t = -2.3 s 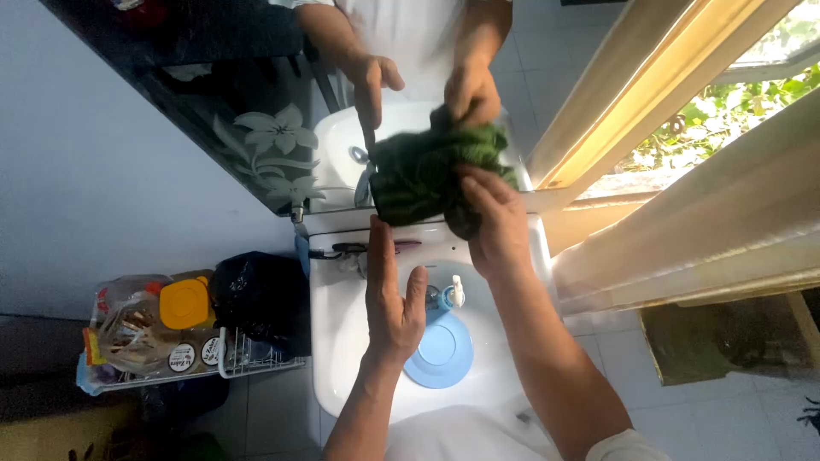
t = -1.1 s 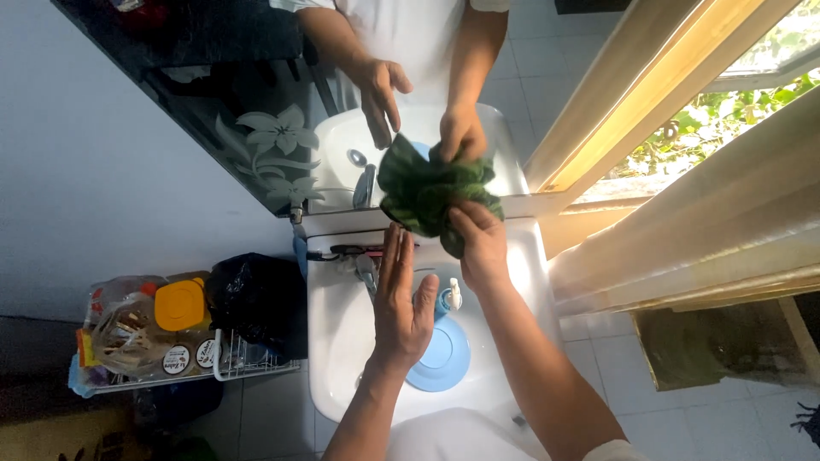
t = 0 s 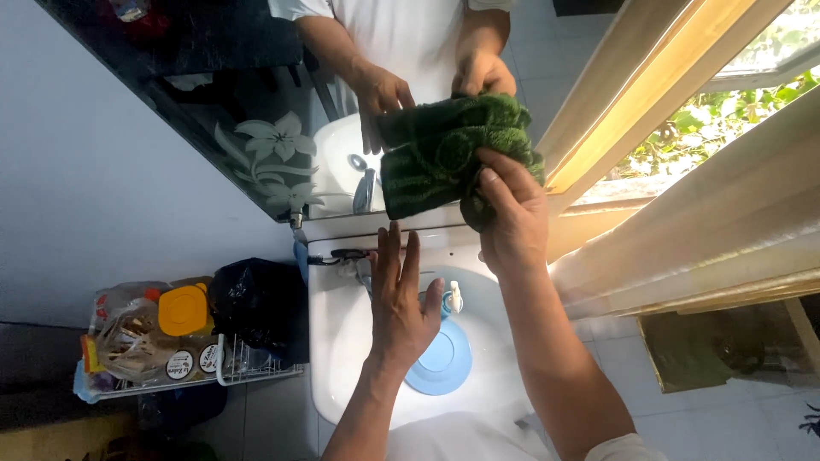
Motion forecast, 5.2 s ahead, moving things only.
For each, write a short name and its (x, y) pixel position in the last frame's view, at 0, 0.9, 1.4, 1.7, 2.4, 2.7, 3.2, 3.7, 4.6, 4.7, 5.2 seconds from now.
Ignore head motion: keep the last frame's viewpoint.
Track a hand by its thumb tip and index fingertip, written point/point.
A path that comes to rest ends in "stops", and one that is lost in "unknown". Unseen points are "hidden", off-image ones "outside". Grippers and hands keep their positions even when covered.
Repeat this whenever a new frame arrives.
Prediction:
dark green cloth: (459, 173) (456, 198) (449, 186) (445, 217) (442, 219) (454, 180) (456, 206) (457, 218) (466, 213) (472, 200) (476, 216)
left hand: (441, 278)/(414, 231) (418, 267)/(401, 230) (343, 255)/(380, 233) (345, 255)/(382, 231) (347, 256)/(385, 234) (347, 257)/(387, 232) (370, 255)/(405, 233) (384, 256)/(421, 237) (383, 257)/(422, 238) (381, 257)/(419, 248) (388, 259)/(414, 263)
right hand: (488, 173)/(481, 151) (474, 195)/(469, 182) (474, 185)/(468, 170) (457, 215)/(449, 207) (451, 219)/(445, 211) (476, 183)/(472, 167) (471, 206)/(465, 195) (464, 218)/(458, 212) (480, 212)/(475, 204) (489, 195)/(485, 185) (489, 213)/(485, 209)

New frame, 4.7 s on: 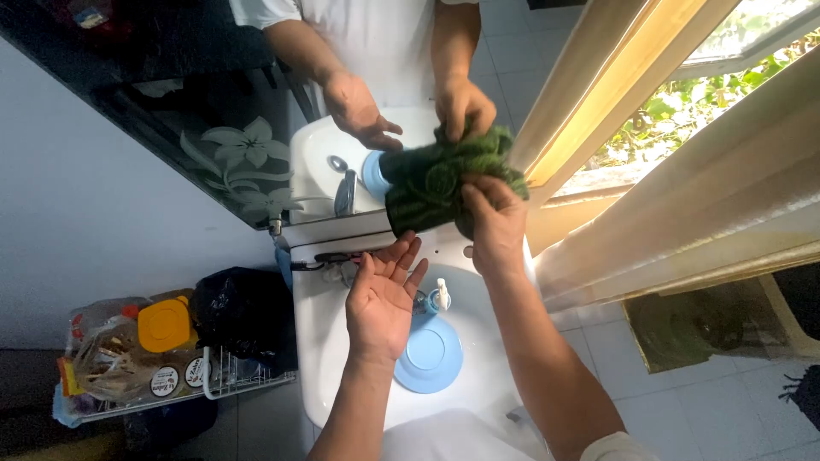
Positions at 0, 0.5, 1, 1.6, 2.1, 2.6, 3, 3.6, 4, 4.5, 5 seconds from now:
dark green cloth: (451, 193) (457, 210) (469, 174) (465, 176) (464, 193) (478, 173) (482, 169) (489, 188) (503, 177) (527, 148) (543, 150)
left hand: (361, 256)/(399, 245) (369, 258)/(395, 261) (365, 257)/(394, 259) (361, 258)/(391, 259) (369, 256)/(404, 243) (365, 253)/(417, 223) (364, 250)/(415, 223) (364, 250)/(414, 226) (380, 245)/(427, 222) (386, 240)/(436, 214) (406, 231)/(454, 213)
right hand: (468, 188)/(464, 178) (469, 206)/(465, 202) (452, 189)/(482, 160) (427, 206)/(491, 156) (448, 208)/(463, 183) (459, 192)/(486, 159) (467, 189)/(485, 161) (484, 199)/(490, 177) (496, 191)/(508, 165) (526, 157)/(538, 128) (539, 163)/(552, 137)

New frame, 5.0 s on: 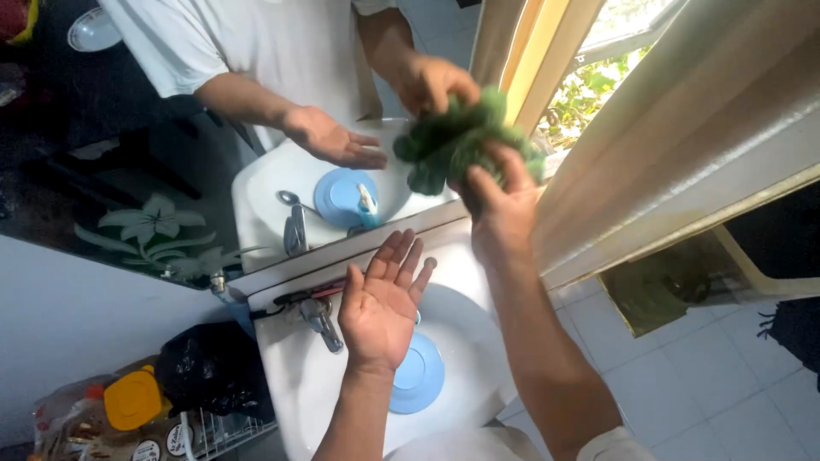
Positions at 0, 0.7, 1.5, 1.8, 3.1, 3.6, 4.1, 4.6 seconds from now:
dark green cloth: (474, 156) (473, 174) (486, 160) (485, 170) (464, 142) (443, 190) (429, 205) (406, 158)
left hand: (348, 266)/(398, 235) (366, 257)/(415, 228) (371, 244)/(421, 213) (371, 250)/(421, 218) (340, 257)/(391, 222) (335, 264)/(386, 228) (329, 265)/(378, 231) (302, 277)/(359, 231)
right hand: (473, 171)/(480, 143) (471, 183)/(478, 164) (485, 172)/(494, 149) (481, 179)/(491, 158) (450, 157)/(467, 131) (428, 199)/(439, 184) (410, 218)/(419, 201) (409, 179)/(413, 146)

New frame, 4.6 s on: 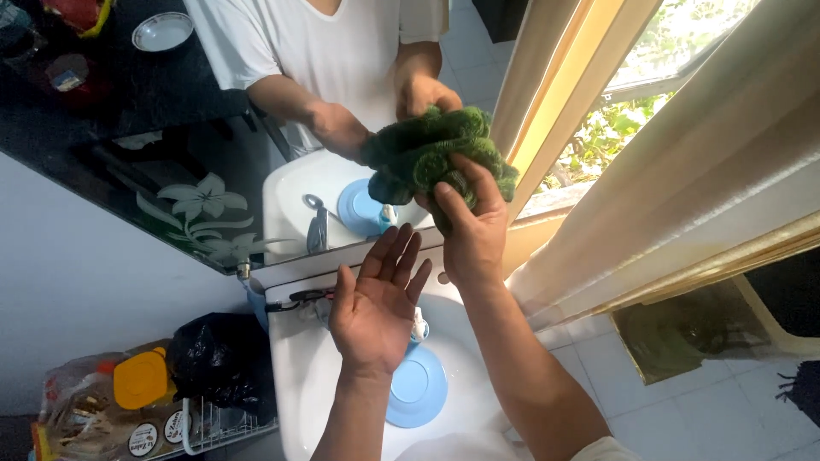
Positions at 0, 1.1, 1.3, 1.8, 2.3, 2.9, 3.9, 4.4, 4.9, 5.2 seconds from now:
dark green cloth: (443, 168) (423, 221) (420, 226) (412, 220) (387, 174) (381, 232) (352, 194) (372, 244) (352, 192) (363, 246)
left hand: (340, 266)/(393, 231) (324, 278)/(378, 240) (323, 281)/(377, 242) (319, 280)/(368, 245) (289, 288)/(347, 242) (284, 297)/(338, 251) (257, 317)/(317, 263) (274, 310)/(325, 268) (234, 334)/(295, 270) (256, 320)/(309, 271)
right hand: (445, 187)/(451, 158) (416, 236)/(423, 213) (414, 241)/(420, 222) (408, 234)/(413, 210) (399, 198)/(402, 164) (384, 244)/(386, 223) (359, 215)/(360, 184) (372, 255)/(372, 234) (360, 213)/(361, 178) (359, 259)/(358, 239)

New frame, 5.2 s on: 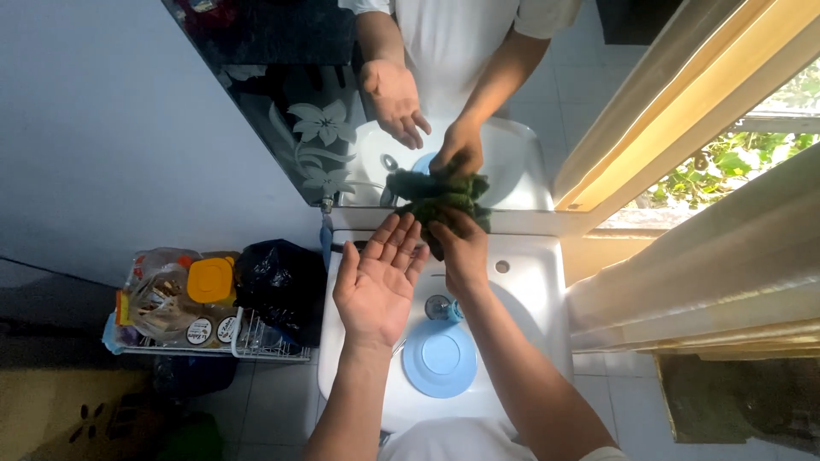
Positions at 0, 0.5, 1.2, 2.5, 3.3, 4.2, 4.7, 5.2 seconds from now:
dark green cloth: (439, 211) (439, 159) (426, 171) (402, 205) (377, 204) (349, 203) (327, 183) (287, 150)
left hand: (346, 244)/(397, 216) (330, 238)/(385, 204) (328, 241)/(385, 207) (301, 256)/(351, 221) (271, 265)/(321, 223) (261, 271)/(313, 226) (241, 275)/(296, 225) (221, 280)/(279, 224)
right hand: (434, 221)/(436, 204) (444, 181)/(449, 152) (433, 190)/(434, 164) (404, 213)/(404, 193) (379, 222)/(377, 198) (357, 212)/(355, 187) (344, 199)/(341, 169) (316, 168)/(308, 134)

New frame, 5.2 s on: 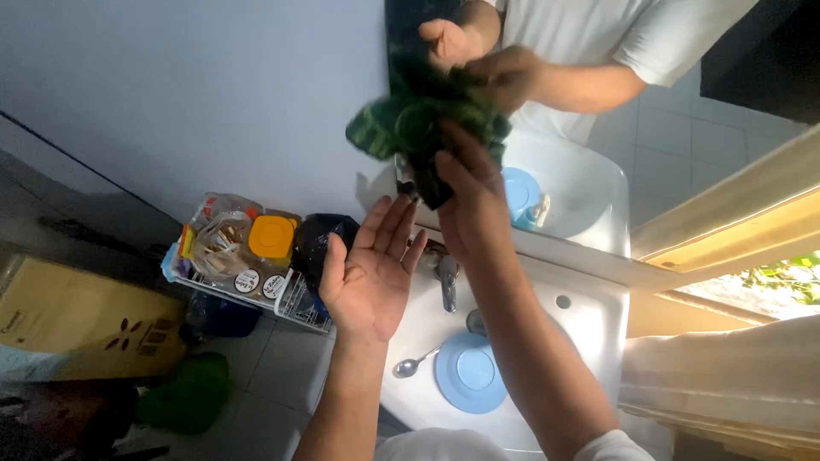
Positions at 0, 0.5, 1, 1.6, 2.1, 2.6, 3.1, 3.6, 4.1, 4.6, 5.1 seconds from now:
dark green cloth: (419, 132) (424, 191) (450, 188) (468, 186) (467, 160) (465, 213) (466, 203) (482, 169) (480, 194) (484, 218) (492, 184)
left hand: (328, 237)/(388, 200) (326, 234)/(379, 204) (355, 223)/(405, 198) (360, 214)/(417, 188) (361, 219)/(418, 193) (355, 221)/(410, 196) (382, 218)/(435, 196) (368, 214)/(425, 182) (377, 216)/(429, 192) (364, 215)/(420, 190) (377, 210)/(431, 188)
right hand: (443, 156)/(440, 122) (438, 202)/(434, 185) (466, 204)/(465, 182) (481, 200)/(477, 177) (485, 181)/(480, 157) (463, 224)/(461, 209) (474, 219)/(472, 198) (500, 194)/(499, 167) (490, 210)/(487, 191) (490, 230)/(487, 213) (506, 206)/(507, 178)

